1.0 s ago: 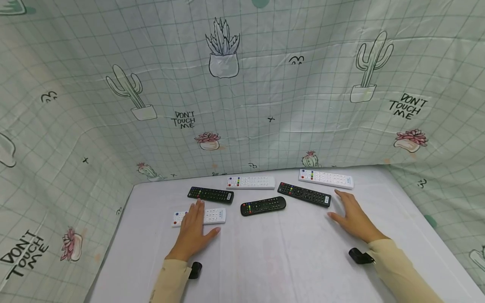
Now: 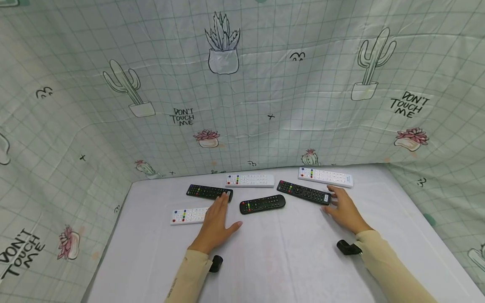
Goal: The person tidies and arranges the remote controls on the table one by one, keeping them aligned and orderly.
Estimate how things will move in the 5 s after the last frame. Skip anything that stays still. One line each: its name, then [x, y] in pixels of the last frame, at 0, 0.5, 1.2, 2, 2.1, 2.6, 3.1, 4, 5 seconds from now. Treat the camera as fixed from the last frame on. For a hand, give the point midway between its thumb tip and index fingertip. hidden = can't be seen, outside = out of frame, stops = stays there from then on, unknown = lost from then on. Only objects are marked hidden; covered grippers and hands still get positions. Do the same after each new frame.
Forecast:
long black rectangular remote: [304, 193] [304, 193] [304, 192] [308, 197] [309, 197] [314, 201] [318, 205] [325, 212] [326, 219]
left hand: [236, 207] [245, 206] [261, 202] [275, 200] [277, 199] [285, 197] [292, 197] [304, 205] [303, 210]
right hand: [325, 196] [324, 196] [324, 199] [329, 202] [331, 204] [336, 207] [341, 211] [348, 217] [349, 223]

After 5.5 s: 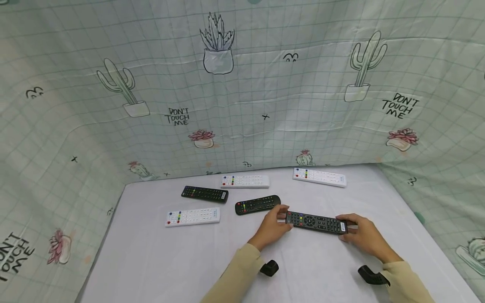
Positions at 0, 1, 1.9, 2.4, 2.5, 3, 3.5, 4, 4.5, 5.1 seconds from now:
long black rectangular remote: [316, 223] [289, 231] [269, 243] [260, 247] [257, 249] [249, 256] [243, 262] [238, 263] [235, 265] [233, 267]
left hand: [292, 215] [265, 222] [247, 235] [239, 237] [237, 237] [231, 238] stops
right hand: [338, 227] [311, 237] [290, 252] [281, 257] [278, 259] [269, 269] [259, 278] [251, 280] [245, 281] [243, 282]

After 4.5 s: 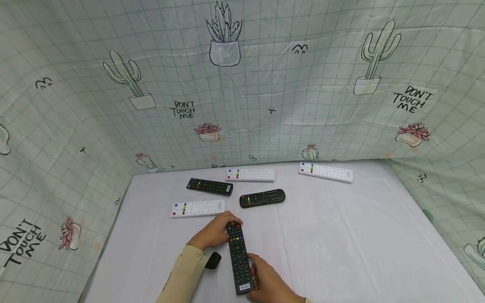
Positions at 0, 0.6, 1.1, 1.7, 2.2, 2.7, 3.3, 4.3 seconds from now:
left hand: [235, 229] [236, 230] [236, 228] [240, 213] [242, 205] [245, 202] stops
right hand: [249, 273] [247, 274] [247, 275] [266, 250] [283, 216] [289, 203] [287, 198] [285, 202]

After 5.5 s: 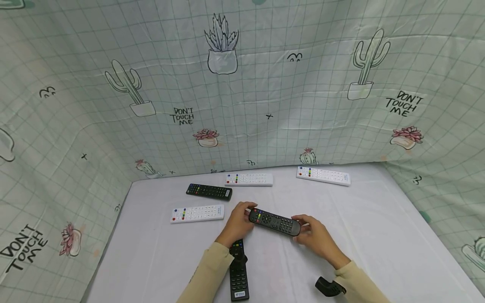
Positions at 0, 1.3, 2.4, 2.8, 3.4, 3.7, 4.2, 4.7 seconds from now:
black rounded remote: [274, 222] [270, 246] [260, 252] [260, 252] [259, 252] stops
left hand: [256, 214] [259, 226] [258, 228] [257, 229] [257, 231] [257, 231] [257, 231] [249, 221]
right hand: [294, 228] [283, 260] [268, 265] [267, 265] [267, 264] [267, 265] [267, 266] [268, 253]

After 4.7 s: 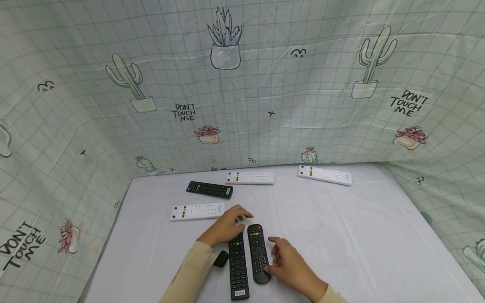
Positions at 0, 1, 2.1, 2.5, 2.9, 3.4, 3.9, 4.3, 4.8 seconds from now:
white remote with colored buttons: [198, 212] [198, 212] [198, 212] [198, 212] [197, 211] [198, 212] [202, 210] [212, 210] [229, 212]
left hand: [250, 220] [207, 214] [174, 218] [173, 216] [174, 214] [179, 214] [183, 214] [191, 211] [207, 211]
right hand: [268, 252] [252, 225] [233, 211] [228, 210] [224, 209] [224, 210] [229, 208] [239, 209] [255, 212]

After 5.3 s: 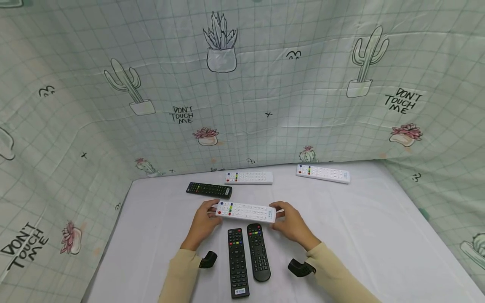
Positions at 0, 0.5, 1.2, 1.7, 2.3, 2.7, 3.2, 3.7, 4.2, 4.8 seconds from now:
white remote with colored buttons: [246, 211] [259, 216] [271, 225] [277, 232] [282, 243] [285, 249] [285, 252] stops
left hand: [223, 208] [236, 208] [250, 210] [262, 210] [270, 215] [274, 219] [277, 223] [277, 224] [277, 225] [267, 217]
right hand: [272, 216] [285, 223] [295, 239] [296, 249] [295, 260] [294, 265] [295, 269] [294, 272] [294, 273] [295, 252]

